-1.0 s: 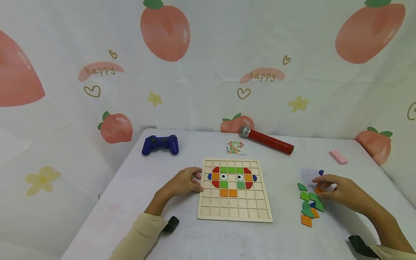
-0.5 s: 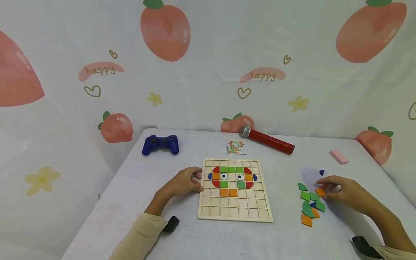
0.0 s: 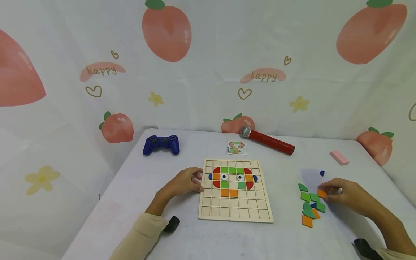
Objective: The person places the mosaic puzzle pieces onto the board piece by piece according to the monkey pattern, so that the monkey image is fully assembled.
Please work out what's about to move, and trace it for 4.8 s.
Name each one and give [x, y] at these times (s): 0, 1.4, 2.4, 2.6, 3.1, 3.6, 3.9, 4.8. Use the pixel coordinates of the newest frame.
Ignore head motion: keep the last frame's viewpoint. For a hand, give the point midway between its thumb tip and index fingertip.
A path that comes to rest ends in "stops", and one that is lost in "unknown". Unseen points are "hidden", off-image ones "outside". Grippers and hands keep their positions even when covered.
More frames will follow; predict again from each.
orange square tile: [322, 194] [262, 191] [236, 200] stops
right hand: [322, 193] [259, 194] [232, 204] [231, 204] [232, 206] [250, 204] [272, 202] [313, 211]

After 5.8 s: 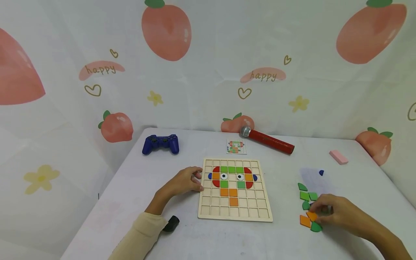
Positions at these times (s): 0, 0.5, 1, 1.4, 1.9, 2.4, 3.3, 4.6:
orange square tile: [312, 216] [313, 215] [300, 206] [274, 202] [246, 202] [235, 206] [234, 211] [235, 212]
right hand: [313, 217] [312, 217] [297, 210] [270, 206] [243, 205] [231, 209] [231, 216] [307, 202]

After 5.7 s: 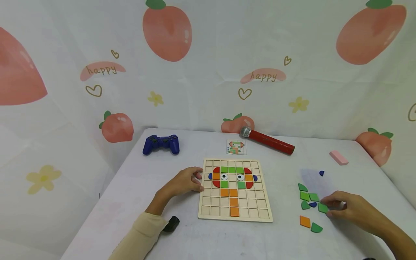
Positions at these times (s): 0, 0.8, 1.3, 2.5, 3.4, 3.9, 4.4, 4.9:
green square tile: [323, 208] [304, 203] [273, 198] [226, 210] stops
right hand: [323, 209] [303, 206] [271, 202] [223, 213] [222, 215] [244, 204] [282, 197] [308, 195]

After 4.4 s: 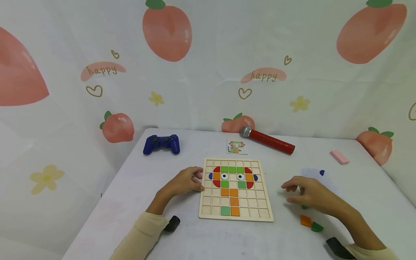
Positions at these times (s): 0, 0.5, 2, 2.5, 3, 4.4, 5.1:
green square tile: [314, 196] [314, 196] [314, 194] [294, 195] [269, 192] [226, 200] [225, 201]
right hand: [283, 197] [309, 194] [313, 195] [293, 198] [267, 195] [223, 204] [225, 202]

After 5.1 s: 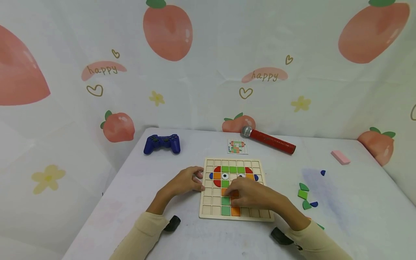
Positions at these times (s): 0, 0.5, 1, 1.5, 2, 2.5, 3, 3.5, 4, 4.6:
green quarter-circle tile: [304, 187] [304, 187] [304, 187] [304, 187] [304, 187] [304, 187] [302, 184] [287, 186] [271, 193] [252, 199]
right hand: [225, 202] [254, 193] [284, 185] [300, 183] [304, 187] [303, 191] [300, 187] [285, 188] [269, 196] [248, 203]

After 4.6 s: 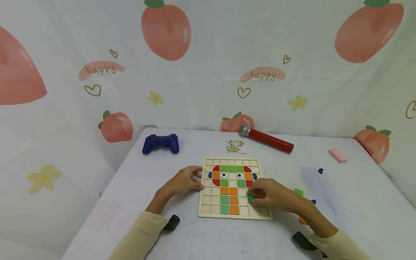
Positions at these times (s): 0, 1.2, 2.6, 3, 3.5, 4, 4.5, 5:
green quarter-circle tile: [251, 198] [242, 201] stops
lime green square tile: [299, 192] [299, 192] [299, 192] [299, 192] [299, 192] [299, 191] [284, 188] [250, 188]
right hand: [247, 202] [239, 204] [293, 192] [299, 191] [300, 193] [298, 194] [282, 191] [248, 191]

